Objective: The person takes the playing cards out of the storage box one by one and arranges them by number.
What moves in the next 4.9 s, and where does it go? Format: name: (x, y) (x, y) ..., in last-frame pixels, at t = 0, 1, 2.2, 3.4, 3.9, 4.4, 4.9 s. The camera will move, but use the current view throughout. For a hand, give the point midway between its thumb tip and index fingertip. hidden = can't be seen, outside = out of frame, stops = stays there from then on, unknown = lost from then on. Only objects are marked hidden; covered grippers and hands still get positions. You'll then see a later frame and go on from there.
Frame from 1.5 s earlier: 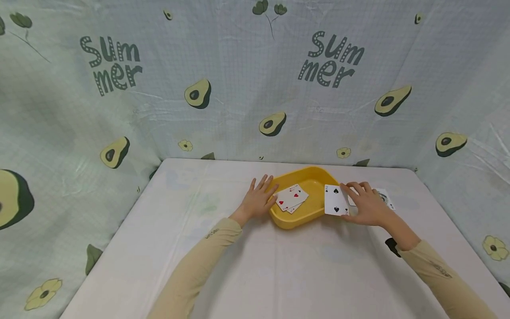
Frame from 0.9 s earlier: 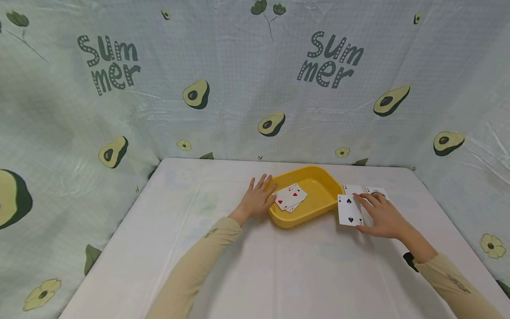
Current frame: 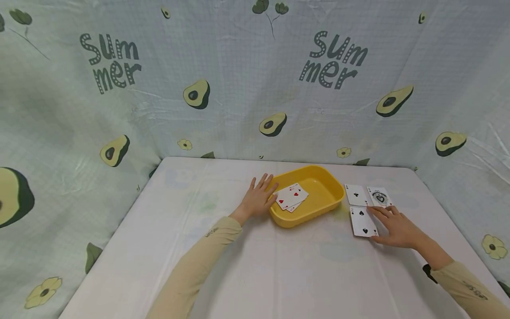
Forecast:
right hand: (365, 223) (368, 228) (355, 214) (316, 195) (299, 195) (291, 199) (289, 203)

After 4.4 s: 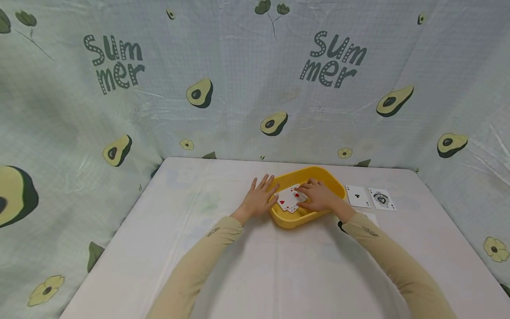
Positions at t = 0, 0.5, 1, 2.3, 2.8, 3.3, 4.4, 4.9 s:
two of hearts playing card: (289, 198) (290, 199) (296, 199) (295, 195) (298, 191) (302, 190) (334, 198) (356, 204)
right hand: (293, 197) (291, 201) (291, 204) (295, 197) (298, 192) (303, 190) (336, 199) (357, 207)

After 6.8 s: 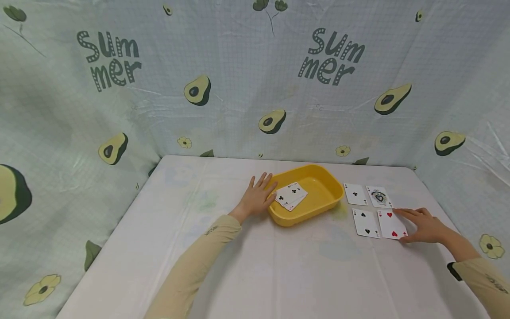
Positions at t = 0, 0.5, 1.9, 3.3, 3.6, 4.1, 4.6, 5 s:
right hand: (392, 226) (390, 227) (359, 201) (297, 193) (290, 195) (284, 199) (284, 204) (286, 205)

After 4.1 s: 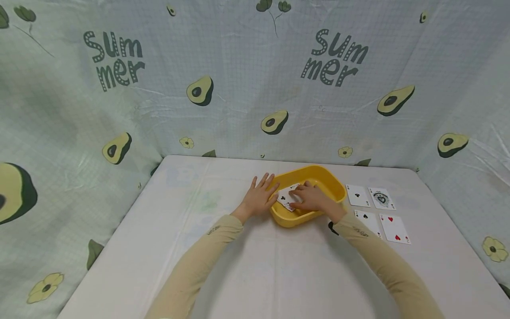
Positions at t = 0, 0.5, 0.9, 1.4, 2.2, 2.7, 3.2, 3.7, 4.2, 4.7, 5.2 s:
two of clubs playing card: (289, 196) (293, 197) (296, 198) (296, 198) (297, 198) (298, 194) (308, 190) (324, 192) (347, 198) (376, 211) (400, 221)
right hand: (286, 200) (286, 205) (288, 206) (291, 200) (294, 198) (298, 195) (309, 191) (325, 193) (348, 199) (376, 213) (400, 223)

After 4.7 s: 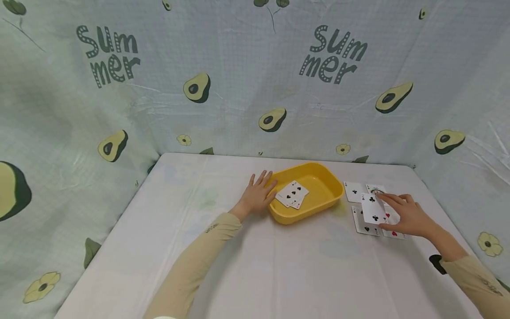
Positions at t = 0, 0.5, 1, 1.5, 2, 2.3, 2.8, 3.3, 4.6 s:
two of clubs playing card: (374, 208) (397, 218) (415, 223) (421, 227) stops
right hand: (373, 211) (397, 220) (413, 225) (418, 228) (415, 226) (416, 227) (416, 227) (398, 210) (307, 188)

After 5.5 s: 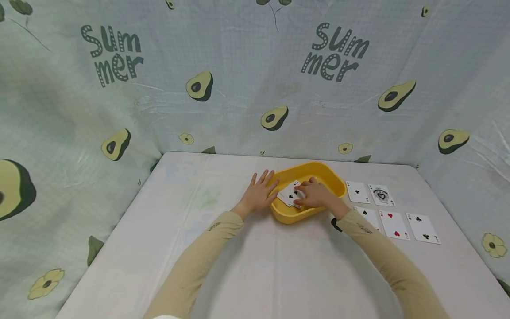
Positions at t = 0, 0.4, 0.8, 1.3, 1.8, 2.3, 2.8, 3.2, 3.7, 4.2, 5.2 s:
three of spades playing card: (295, 194) (295, 194) (296, 194) (297, 195) (296, 194) (297, 190) (301, 188) (304, 187) (309, 189) (322, 194) (357, 240)
right hand: (290, 196) (289, 197) (290, 200) (291, 199) (294, 195) (296, 191) (301, 188) (305, 187) (311, 190) (324, 196) (357, 240)

